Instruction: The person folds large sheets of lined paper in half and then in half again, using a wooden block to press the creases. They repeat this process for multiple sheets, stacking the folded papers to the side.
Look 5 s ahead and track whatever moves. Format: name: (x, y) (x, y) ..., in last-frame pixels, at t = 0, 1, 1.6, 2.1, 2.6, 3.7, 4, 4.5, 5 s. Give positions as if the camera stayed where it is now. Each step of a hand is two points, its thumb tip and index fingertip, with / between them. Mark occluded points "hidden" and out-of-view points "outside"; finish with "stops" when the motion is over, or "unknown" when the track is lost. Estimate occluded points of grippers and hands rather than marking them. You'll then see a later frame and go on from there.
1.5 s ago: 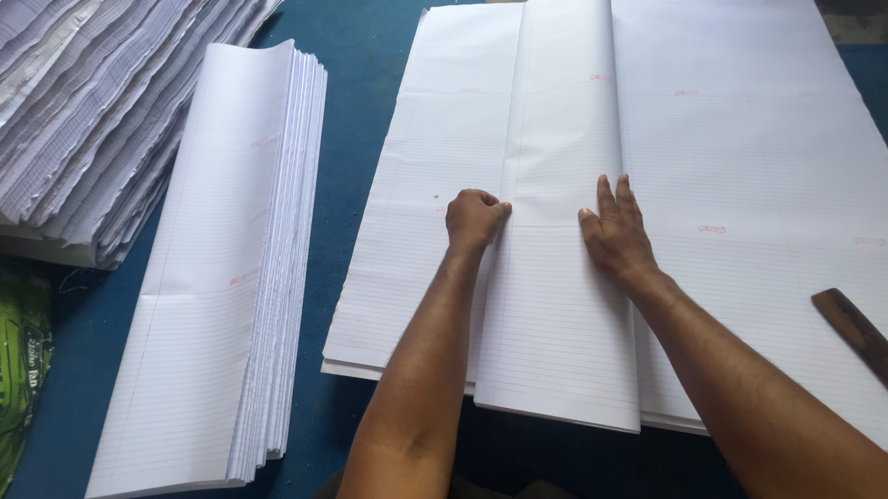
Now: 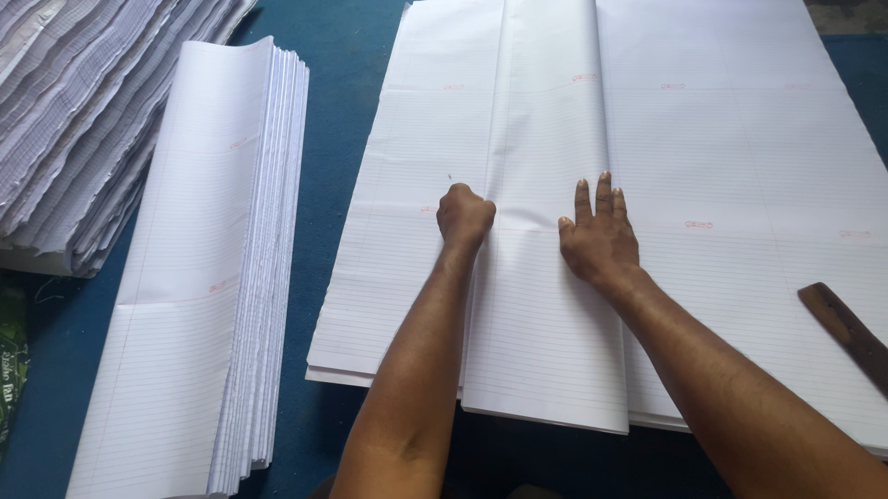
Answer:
dark wooden block: (846, 330) (846, 330) (846, 330) (846, 330) (846, 330) (748, 225) (626, 146) (595, 170) (595, 145)
left hand: (481, 214)/(480, 215) (478, 210)/(481, 167) (499, 175)/(496, 172) (541, 151)/(515, 158) (537, 160)/(531, 136) (537, 156)/(531, 132) stops
right hand: (564, 220)/(586, 184) (560, 225)/(583, 188) (558, 226)/(582, 189) (561, 224)/(584, 184) (703, 245)/(707, 233) (748, 235)/(743, 225) (618, 167)/(597, 152) (582, 198)/(575, 180) (584, 175)/(576, 155)

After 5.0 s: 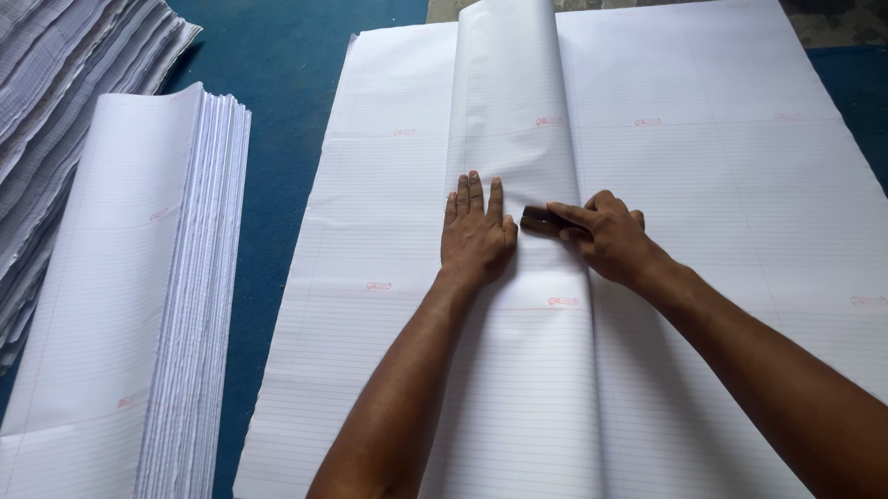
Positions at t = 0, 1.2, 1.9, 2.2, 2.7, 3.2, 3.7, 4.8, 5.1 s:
folded lined paper sheets: (522, 263) (523, 248) (515, 214) (515, 206) (518, 194) (526, 185) (522, 184) (524, 209) (525, 213)
dark wooden block: (569, 227) (555, 148) (539, 115) (534, 93) (529, 55) (538, 32) (543, 23) (551, 85) (555, 111)
left hand: (508, 216)/(495, 178) (520, 221)/(496, 177) (512, 226)/(492, 183) (511, 228)/(490, 183) (511, 231)/(487, 185) (515, 233)/(490, 179) (516, 236)/(491, 187) (519, 226)/(496, 180) (518, 224)/(494, 179)
right hand: (562, 236)/(551, 210) (559, 165)/(547, 142) (552, 141)/(540, 118) (548, 120)/(537, 98) (540, 81)/(536, 62) (551, 53)/(551, 33) (558, 42)/(560, 21) (561, 110)/(556, 92) (563, 132)/(556, 113)

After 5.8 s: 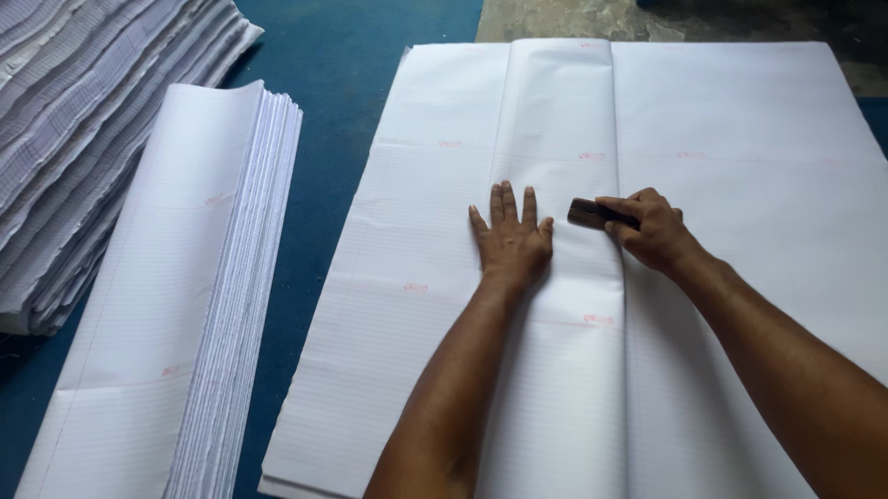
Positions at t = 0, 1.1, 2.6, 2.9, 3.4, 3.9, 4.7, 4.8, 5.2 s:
folded lined paper sheets: (558, 256) (548, 275) (550, 279) (550, 283) (549, 294) (551, 285) (549, 266) stops
dark wooden block: (610, 218) (613, 261) (613, 399) (614, 430) (615, 430) (613, 400) (606, 371) (605, 370) (617, 391)
left hand: (550, 221)/(529, 190) (487, 338)/(463, 351) (486, 329)/(458, 323) (487, 330)/(457, 326) (477, 377)/(456, 381) (473, 380)/(453, 376) (475, 367)/(459, 367) (474, 377)/(455, 375) (469, 371)/(453, 366)
right hand: (608, 228)/(600, 206) (608, 275)/(604, 249) (608, 415)/(600, 378) (609, 447)/(600, 406) (608, 448)/(599, 407) (609, 417)/(611, 380) (602, 383)/(601, 353) (602, 384)/(600, 353) (612, 406)/(609, 374)

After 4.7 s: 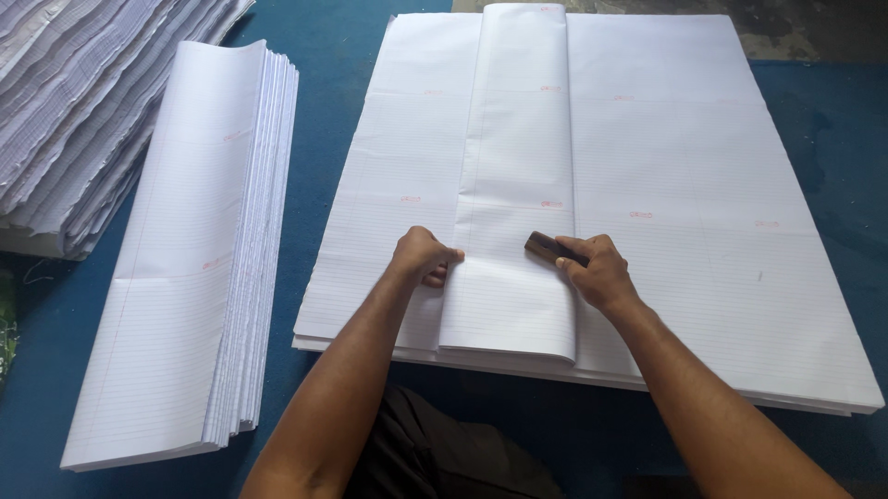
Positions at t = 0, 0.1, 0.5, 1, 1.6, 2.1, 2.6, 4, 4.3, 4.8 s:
dark wooden block: (562, 255) (561, 255) (570, 269) (570, 289) (569, 338) (568, 354) (570, 356) (860, 312) (858, 322) hidden
left hand: (461, 255)/(449, 258) (460, 263)/(445, 266) (457, 261)/(444, 260) (457, 264)/(444, 265) (456, 264)/(445, 265) (457, 264)/(446, 266) (457, 265)/(447, 270) (454, 267)/(449, 238) (482, 262)/(487, 262) (580, 263)/(555, 224)
right hand: (558, 263)/(558, 244) (559, 264)/(557, 245) (566, 279)/(564, 259) (565, 301)/(562, 279) (566, 348)/(556, 325) (566, 366)/(550, 343) (575, 366)/(555, 345) (870, 301)/(875, 292) (862, 312)/(869, 307) (852, 300)/(859, 292)

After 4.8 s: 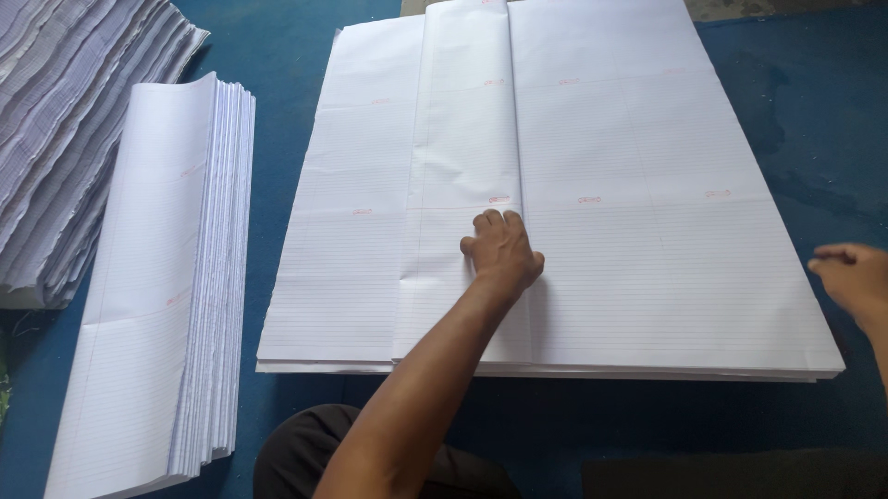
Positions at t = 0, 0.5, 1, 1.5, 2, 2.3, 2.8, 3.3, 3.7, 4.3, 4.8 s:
folded lined paper sheets: (465, 173) (454, 169) (442, 166) (421, 183) (403, 196) (407, 199) (374, 203) (254, 203) (154, 253) (158, 284) (160, 281)
left hand: (532, 258)/(505, 222) (502, 214)/(489, 194) (461, 166)/(464, 175) (402, 136)/(403, 156) (351, 214)/(361, 222) (375, 233)/(364, 232) (336, 220)/(330, 217) (201, 219)/(181, 211) (96, 278)/(77, 274) (104, 323)/(84, 317) (112, 323)/(89, 313)
right hand: (813, 262)/(821, 252) (686, 223)/(687, 206) (515, 231)/(518, 245) (448, 227)/(451, 261) (434, 252)/(460, 266) (434, 263)/(457, 260) (392, 259)/(407, 246) (259, 271)/(279, 247) (155, 321)/(183, 296) (162, 359)/(197, 333) (157, 372)/(203, 320)

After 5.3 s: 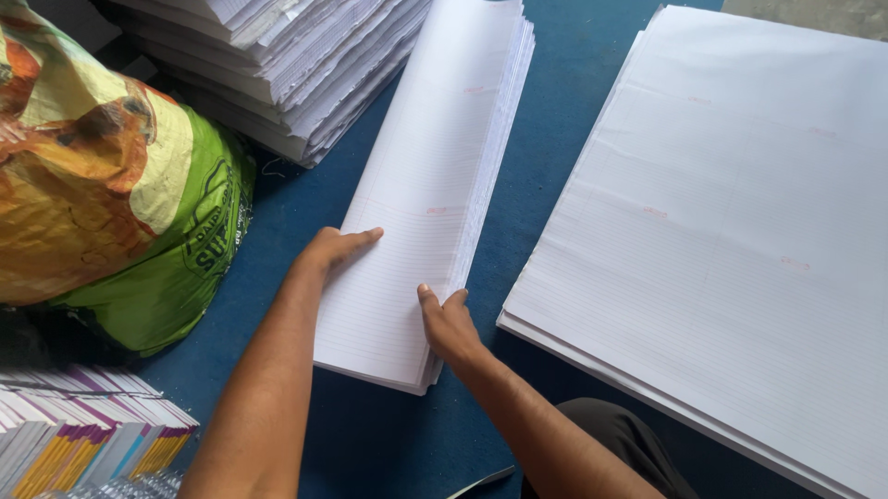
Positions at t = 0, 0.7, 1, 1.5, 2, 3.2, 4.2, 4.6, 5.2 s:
large unfolded lined paper sheets: (763, 236) (763, 236) (763, 236) (763, 236) (855, 239) (854, 242) (882, 256) (860, 249) (796, 233)
left hand: (384, 237)/(362, 243) (393, 259)/(347, 241) (401, 233)/(392, 196) (532, 246)/(532, 252) (527, 252)/(514, 246) (573, 258)/(563, 258) (559, 259)/(544, 258) (536, 289)/(528, 282) (666, 274)/(655, 260)
right hand: (425, 289)/(466, 295) (412, 307)/(466, 296) (454, 267)/(480, 250) (623, 267)/(620, 250) (679, 309)/(682, 290) (665, 305)/(665, 302) (810, 399)/(768, 402) outside outside

